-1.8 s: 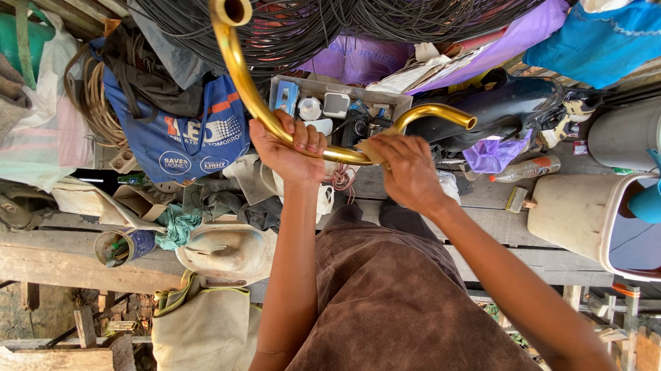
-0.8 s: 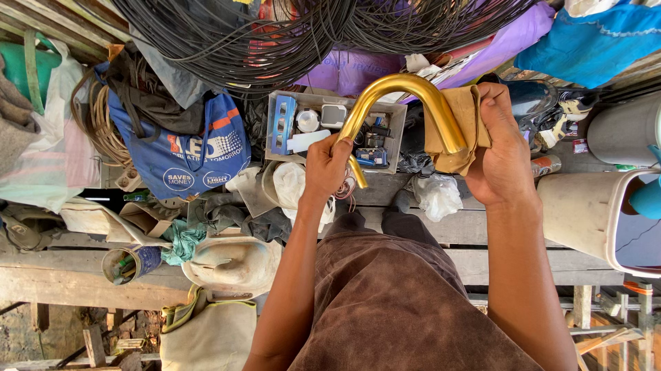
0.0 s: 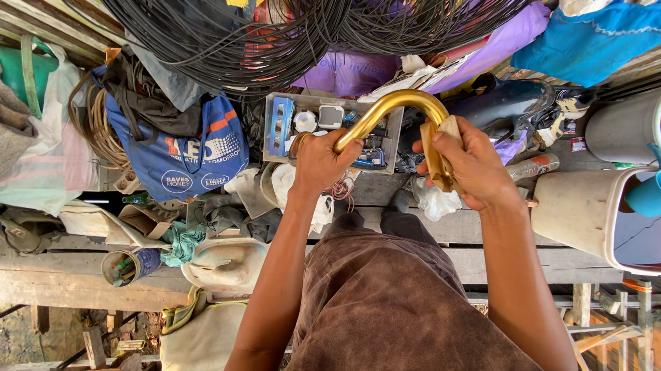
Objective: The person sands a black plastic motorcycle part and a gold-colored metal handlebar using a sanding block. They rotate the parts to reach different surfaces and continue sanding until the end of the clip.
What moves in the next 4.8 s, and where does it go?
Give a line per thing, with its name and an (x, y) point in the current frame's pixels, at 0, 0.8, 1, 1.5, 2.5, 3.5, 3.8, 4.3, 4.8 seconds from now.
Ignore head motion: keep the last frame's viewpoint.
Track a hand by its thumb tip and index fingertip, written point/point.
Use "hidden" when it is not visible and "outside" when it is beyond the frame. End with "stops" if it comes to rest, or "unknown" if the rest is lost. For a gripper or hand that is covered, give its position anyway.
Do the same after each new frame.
gold metal handlebar: (356, 129) (346, 187) (340, 201) (331, 211) (341, 215) (394, 167) (416, 144) (475, 152) (454, 162)
tan sanding block: (440, 150) (458, 180) (464, 199) (447, 189) (479, 221) (566, 118) (518, 110) (509, 131) (530, 157)
left hand: (358, 140)/(354, 140) (307, 144)/(293, 135) (276, 150)/(301, 155) (273, 159)/(287, 165) (277, 119)/(281, 143) (359, 146)/(356, 156) (432, 155)/(417, 153) (489, 158)/(468, 151) (408, 116)/(433, 129)
right hand: (434, 133)/(425, 126) (427, 192)/(446, 194) (435, 214)/(439, 200) (416, 204)/(426, 192) (453, 236)/(461, 226) (546, 129)/(551, 105) (491, 116)/(519, 81) (483, 117)/(511, 115) (510, 130)/(530, 144)

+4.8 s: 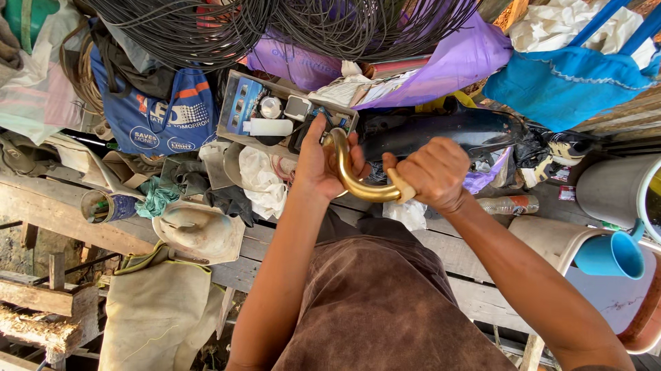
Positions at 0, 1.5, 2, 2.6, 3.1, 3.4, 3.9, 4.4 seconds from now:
gold metal handlebar: (346, 173) (275, 152) (278, 159) (275, 166) (274, 164) (278, 158) (275, 162) (283, 153)
tan sanding block: (402, 184) (394, 176) (390, 183) (400, 170) (379, 186) (374, 177) (360, 192) (362, 190)
left hand: (321, 119)/(349, 138) (290, 155)/(297, 161) (303, 161)/(295, 162) (300, 164)/(292, 161) (299, 161)/(291, 159) (300, 155)/(290, 154) (296, 157)/(289, 156) (300, 165)/(299, 152)
right hand: (390, 153)/(404, 172) (391, 196)/(375, 149) (392, 197)/(380, 153) (399, 189)/(389, 148) (378, 194)/(368, 159) (375, 196)/(346, 167) (364, 205)/(339, 178) (345, 218)/(336, 185)

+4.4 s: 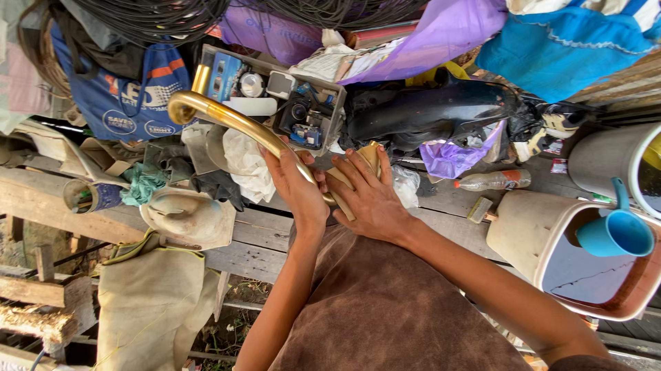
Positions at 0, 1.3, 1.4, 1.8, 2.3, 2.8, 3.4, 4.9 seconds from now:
gold metal handlebar: (271, 140) (403, 133) (403, 135) (407, 146) (438, 129) (485, 130) (455, 125) (411, 93)
tan sanding block: (355, 177) (504, 245) (501, 253) (496, 263) (554, 245) (609, 213) (569, 172) (497, 144)
left hand: (289, 153)/(288, 139) (297, 136)/(290, 125) (299, 144)/(300, 140) (304, 146)/(308, 153) (337, 154)/(331, 154) (390, 168)/(380, 174) (375, 177)/(366, 171) (342, 136)/(337, 124)
right hand: (338, 208)/(328, 173) (479, 239)/(480, 218) (478, 244)/(479, 223) (473, 249)/(480, 233) (525, 227)/(542, 213) (580, 204)/(595, 188) (548, 169)/(553, 153) (479, 147)/(487, 130)

